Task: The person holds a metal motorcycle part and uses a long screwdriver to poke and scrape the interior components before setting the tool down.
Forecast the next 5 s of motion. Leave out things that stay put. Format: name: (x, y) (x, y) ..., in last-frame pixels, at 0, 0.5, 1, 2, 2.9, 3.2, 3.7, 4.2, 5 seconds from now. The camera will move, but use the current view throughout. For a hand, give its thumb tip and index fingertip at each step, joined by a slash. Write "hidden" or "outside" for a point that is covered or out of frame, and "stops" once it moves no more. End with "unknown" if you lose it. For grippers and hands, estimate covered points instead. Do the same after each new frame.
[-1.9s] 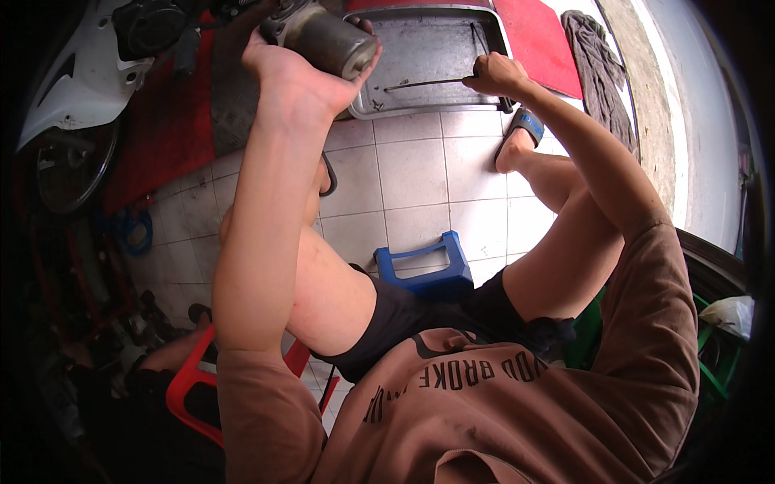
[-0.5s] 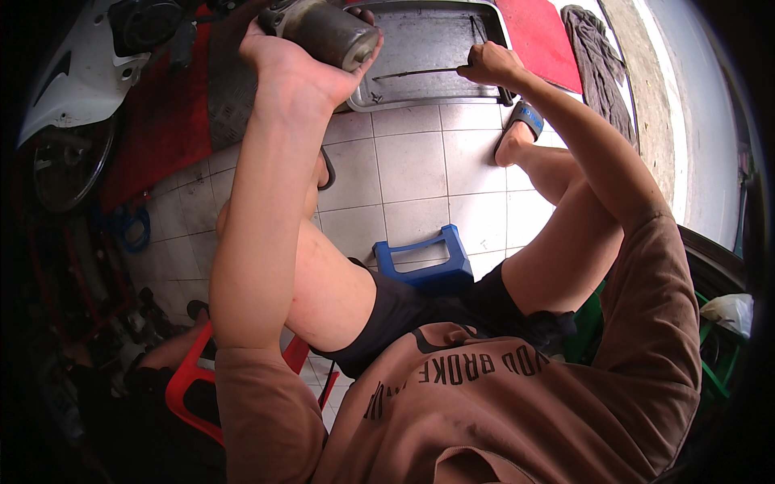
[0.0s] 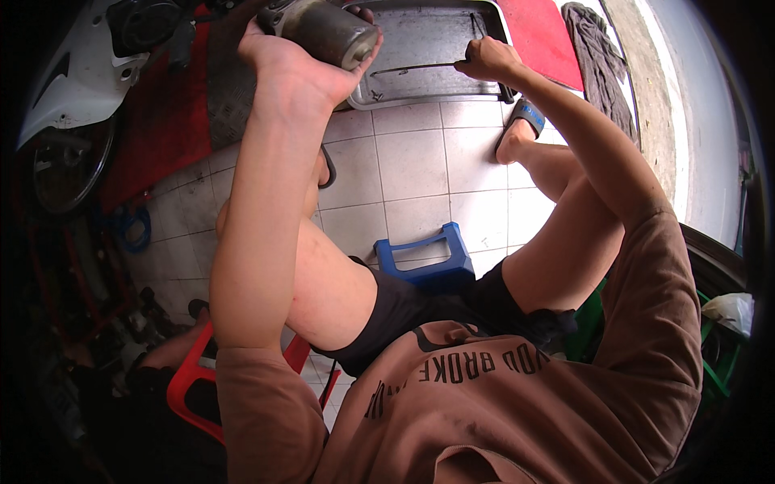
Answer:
cylindrical metal starter motor: (321, 29) (320, 29) (321, 30) (308, 29) (229, 33) (235, 29) (231, 28) (208, 28) (213, 20)
long blue-handled screwdriver: (436, 65) (428, 67) (423, 65) (435, 37) (355, 12) (352, 12) outside outside outside
left hand: (264, 19)/(322, 5) (266, 19)/(322, 5) (264, 20)/(324, 6) (253, 26)/(309, 4) (185, 58)/(226, 7) (188, 53)/(233, 2) (179, 45)/(219, 2) (159, 28)/(192, 3) (178, 16)/(194, 6)
right hand: (459, 67)/(474, 62) (452, 68)/(467, 61) (446, 66)/(460, 59) (454, 42)/(475, 41) (432, 27)/(467, 57) (431, 28)/(463, 57) (452, 13)/(489, 42) (467, 11)/(495, 36) (483, 23)/(505, 25)

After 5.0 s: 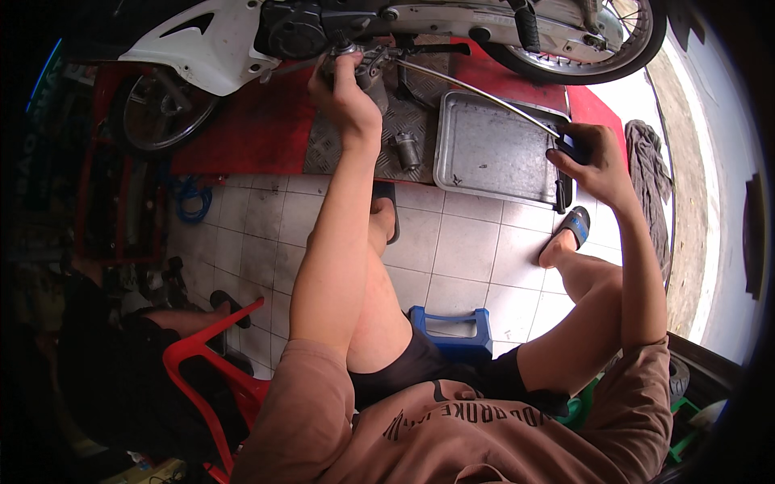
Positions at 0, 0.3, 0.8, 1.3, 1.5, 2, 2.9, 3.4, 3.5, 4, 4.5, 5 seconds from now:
cylindrical metal starter motor: (367, 75) (370, 72) (386, 66) (386, 56) (385, 53) (401, 57) (403, 71) (416, 66) (418, 66) (413, 69) (389, 64) (388, 65)
long blue-handled screwdriver: (501, 103) (512, 100) (531, 100) (530, 111) (523, 116) (536, 113) (536, 110) (544, 113) (542, 114) (538, 116) stops
left hand: (343, 57)/(355, 54) (357, 55)/(358, 56) (368, 56)/(375, 62) (390, 51)/(388, 56) (389, 52)/(390, 55) (436, 51)/(415, 49) (386, 41)/(393, 45) (409, 44)/(407, 45) (410, 45)/(406, 47) (403, 48)/(401, 46) (405, 51)/(401, 53) (405, 51)/(400, 54)
right hand: (555, 148)/(570, 151) (577, 149)/(583, 127) (599, 130)/(610, 115) (583, 154)/(593, 132) (577, 155)/(582, 141) (590, 155)/(595, 139) (593, 150)/(597, 131) (598, 152)/(606, 134) (598, 156)/(605, 138) (594, 162)/(601, 143) (593, 162)/(598, 142) (591, 152)/(599, 138)

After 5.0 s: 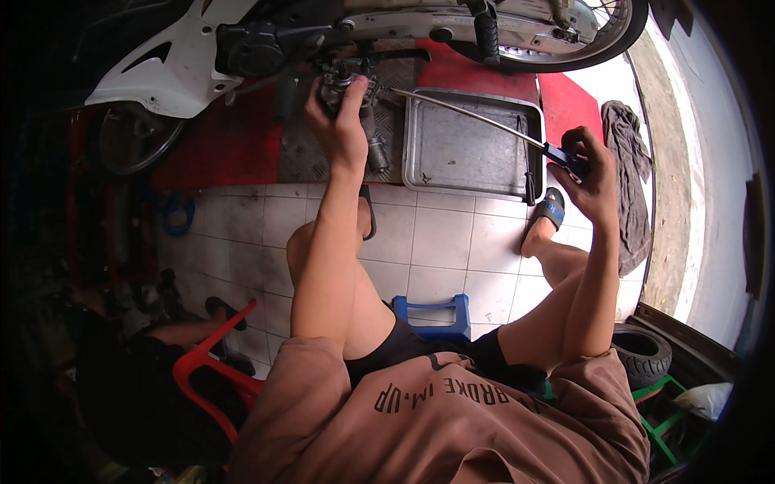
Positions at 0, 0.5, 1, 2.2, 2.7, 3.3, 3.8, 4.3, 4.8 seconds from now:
cylindrical metal starter motor: (343, 92) (347, 92) (346, 94) (349, 92) (345, 94) (359, 101) (366, 108) (375, 113) (372, 116)
long blue-handled screwdriver: (494, 123) (496, 125) (494, 126) (496, 124) (495, 128) (493, 126) (497, 160) (471, 180) (468, 180)
left hand: (358, 77)/(354, 78) (360, 78)/(357, 79) (360, 79)/(357, 78) (360, 81)/(358, 78) (360, 81)/(357, 81) (353, 82)/(358, 78) (334, 70)/(367, 75) (338, 74)/(379, 78) (338, 74)/(365, 79)
right hand: (553, 160)/(563, 145) (555, 170)/(565, 151) (552, 168)/(563, 150) (555, 173)/(562, 151) (550, 171)/(563, 150) (551, 164)/(562, 152) (524, 173)/(530, 167) (491, 186)/(500, 181) (486, 185)/(495, 177)

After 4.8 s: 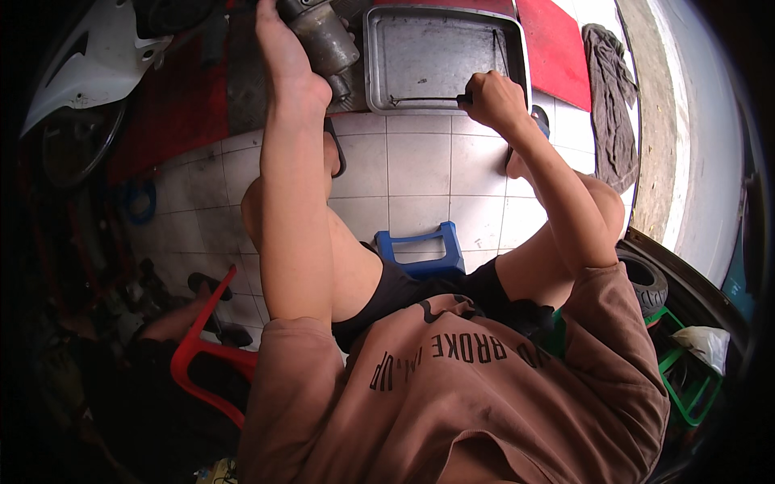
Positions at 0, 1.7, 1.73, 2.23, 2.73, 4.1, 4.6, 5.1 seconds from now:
cylindrical metal starter motor: (320, 33) (324, 42) (326, 43) (329, 46) (331, 47) hidden (333, 49) (305, 30)
long blue-handled screwdriver: (444, 98) (450, 95) (451, 96) (448, 97) (445, 97) (444, 97) (449, 95) (487, 41)
right hand: (465, 103)/(475, 94) (471, 99)/(476, 89) (472, 99)/(476, 89) (468, 99)/(478, 90) (467, 100)/(475, 91) (469, 100)/(475, 89) (472, 95)/(481, 87) (531, 72)/(535, 73)

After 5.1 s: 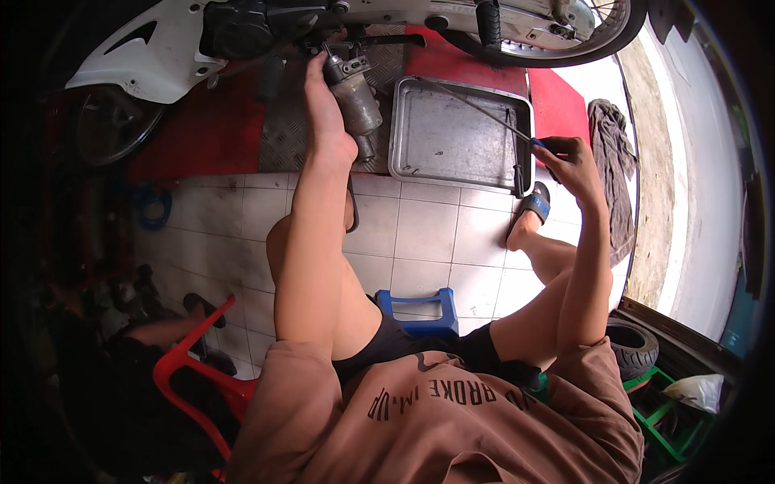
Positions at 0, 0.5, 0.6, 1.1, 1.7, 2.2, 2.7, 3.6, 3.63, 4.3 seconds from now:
cylindrical metal starter motor: (352, 93) (369, 100) (368, 101) (370, 100) (374, 96) (374, 93) stops
long blue-handled screwdriver: (499, 121) (502, 116) (495, 120) (491, 127) (501, 129) stops
left hand: (321, 55)/(358, 64) (343, 59)/(368, 76) (342, 60)/(366, 77) (343, 62)/(359, 71) (365, 58)/(361, 80) (363, 57)/(361, 75) (366, 57)/(365, 75) (380, 52)/(368, 66) (380, 52)/(370, 68) (378, 53)/(369, 73)
right hand: (533, 150)/(537, 150) (553, 167)/(551, 164) (550, 168)/(550, 164) (546, 173)/(547, 171) (557, 172)/(563, 163) (561, 167)/(565, 162) (569, 165)/(571, 164) (561, 176)/(570, 162) (562, 172)/(571, 162) (561, 169)/(569, 160)

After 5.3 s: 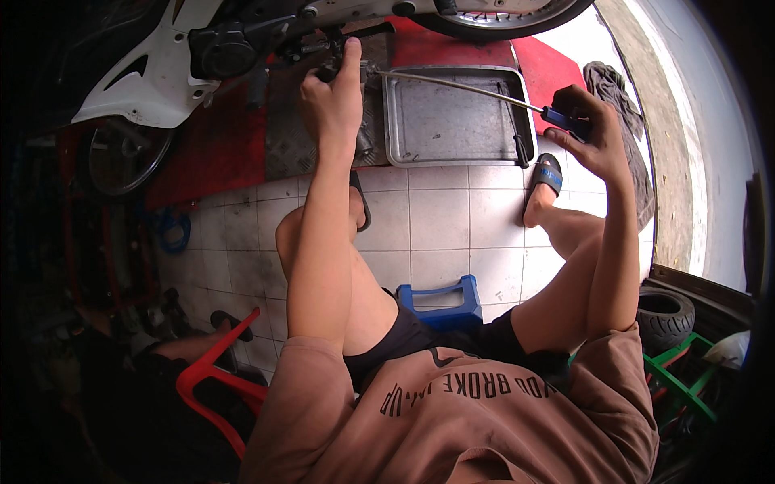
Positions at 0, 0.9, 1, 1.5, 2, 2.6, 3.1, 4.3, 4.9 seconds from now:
cylindrical metal starter motor: (363, 77) (359, 79) (356, 80) (350, 83) (340, 84) (338, 84) (350, 80) (338, 85) (336, 86)
long blue-handled screwdriver: (493, 94) (487, 93) (485, 95) (479, 94) (473, 90) (471, 96) (569, 88) (482, 136) (482, 137)
left hand: (353, 41)/(350, 69) (347, 42)/(345, 70) (346, 43)/(343, 70) (339, 48)/(337, 75) (323, 53)/(331, 68) (327, 47)/(335, 64) (316, 51)/(352, 50) (304, 65)/(342, 56) (300, 66)/(339, 57)
right hand: (553, 118)/(560, 113) (550, 127)/(556, 115) (548, 130)/(552, 116) (541, 125)/(550, 108) (540, 122)/(547, 105) (531, 132)/(543, 117) (555, 89)/(561, 94) (510, 141)/(506, 133) (508, 139)/(505, 132)

